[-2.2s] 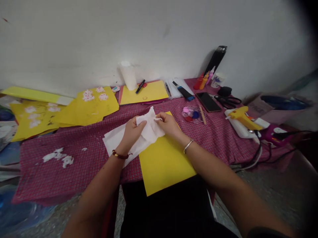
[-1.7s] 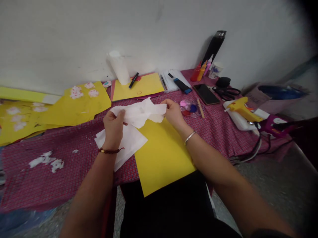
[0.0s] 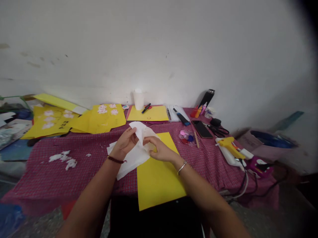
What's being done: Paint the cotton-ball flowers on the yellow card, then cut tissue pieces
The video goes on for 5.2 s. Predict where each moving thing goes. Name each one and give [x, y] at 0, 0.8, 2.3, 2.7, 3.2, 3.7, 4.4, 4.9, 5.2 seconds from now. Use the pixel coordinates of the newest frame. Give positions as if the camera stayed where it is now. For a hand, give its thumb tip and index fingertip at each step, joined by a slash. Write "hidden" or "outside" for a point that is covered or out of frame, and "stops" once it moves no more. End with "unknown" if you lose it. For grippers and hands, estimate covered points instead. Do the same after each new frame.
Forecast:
white tissue sheet: [143, 136] [151, 155] [153, 149] [144, 135] [140, 138] [144, 139] [150, 141] [142, 131] [140, 130]
left hand: [138, 128]/[138, 127] [142, 131]/[139, 123] [140, 136]/[144, 138] [129, 129]/[133, 129] [131, 127]/[128, 126] [136, 132]/[134, 123] [145, 136]/[144, 135] [137, 127]/[135, 128] [135, 126]/[133, 126]
right hand: [152, 152]/[143, 144] [150, 142]/[150, 144] [154, 145]/[154, 146] [158, 141]/[155, 142] [153, 150]/[148, 149] [149, 140]/[152, 136] [157, 135]/[158, 137] stops

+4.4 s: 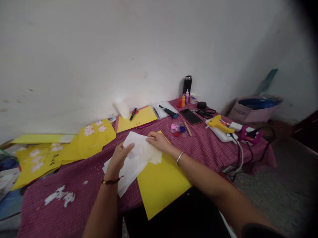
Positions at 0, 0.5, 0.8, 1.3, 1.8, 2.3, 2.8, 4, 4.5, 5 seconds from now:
white tissue sheet: [142, 148] [132, 141] [129, 141] [146, 143] [153, 146] [144, 144] [145, 148] stops
left hand: [135, 146]/[134, 144] [124, 140]/[123, 141] [121, 139]/[120, 139] [138, 148]/[138, 146] [141, 147]/[150, 149] [144, 146]/[142, 151] [137, 144]/[135, 150] [146, 147]/[146, 149] [148, 149]/[144, 157] [144, 147]/[142, 155]
right hand: [147, 140]/[149, 142] [149, 140]/[149, 141] [150, 141]/[149, 141] [149, 132]/[151, 135] [152, 135]/[153, 136] [145, 147]/[146, 149] [149, 139]/[151, 141] [146, 145]/[146, 146] [148, 145]/[145, 140] [147, 144]/[147, 145]

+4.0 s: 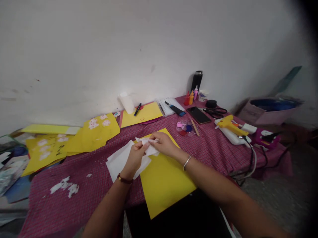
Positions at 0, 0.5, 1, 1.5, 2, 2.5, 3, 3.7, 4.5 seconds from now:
white tissue sheet: [148, 146] [151, 144] [150, 144] [151, 144] [152, 145] [152, 146] [151, 144] [154, 141] [147, 145]
left hand: [150, 144]/[150, 146] [153, 146]/[147, 154] [148, 144]/[146, 152] [151, 147]/[149, 155] [148, 143]/[148, 148] [148, 146]/[147, 154] stops
right hand: [150, 142]/[151, 143] [153, 142]/[150, 136] [152, 141]/[151, 142] [152, 140]/[153, 141] [152, 141]/[153, 142] [152, 145]/[150, 141] [152, 141]/[151, 138] [155, 131]/[158, 135] [151, 141]/[155, 143]

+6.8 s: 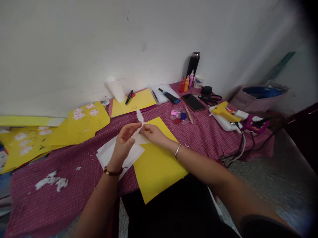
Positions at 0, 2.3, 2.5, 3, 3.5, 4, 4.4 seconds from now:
white tissue sheet: [138, 138] hidden [106, 149] [132, 142] [137, 139] [141, 150] [143, 156]
thin translucent tissue layer: hidden [148, 137] [147, 122] stops
right hand: [141, 132]/[141, 135] [152, 124]/[146, 120] [147, 113]/[141, 107] [138, 130]/[142, 129] [145, 124]/[148, 125] [145, 135]/[147, 136] [148, 139]/[151, 139]

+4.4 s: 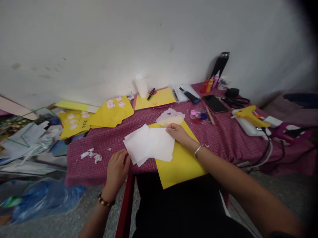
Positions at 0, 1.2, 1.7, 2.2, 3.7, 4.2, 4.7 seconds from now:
white tissue sheet: [161, 144] [167, 146] [167, 144] [168, 146] [191, 117] [197, 117] [188, 119]
stack of white tissues: [138, 144] [138, 144] [138, 144] [138, 144] [127, 141] [123, 138] [123, 138]
right hand: [167, 130]/[169, 131] [170, 130]/[173, 135] [170, 131]/[174, 138] [170, 131]/[174, 135] [200, 108]/[201, 110] [203, 107]/[203, 107] unknown

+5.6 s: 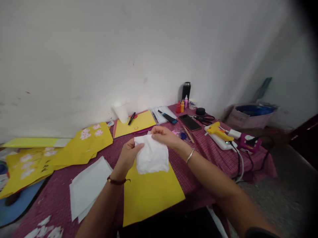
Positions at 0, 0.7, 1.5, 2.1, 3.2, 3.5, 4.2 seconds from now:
left hand: [145, 145]/[145, 141] [139, 150]/[140, 151] [140, 151]/[141, 153] [142, 149]/[143, 150] [145, 151]/[146, 153] stops
right hand: [151, 138]/[153, 138] [143, 147]/[145, 151] [143, 148]/[147, 152] [145, 149]/[148, 150] [145, 149]/[148, 148] [145, 149]/[148, 150] [147, 151]/[147, 153]

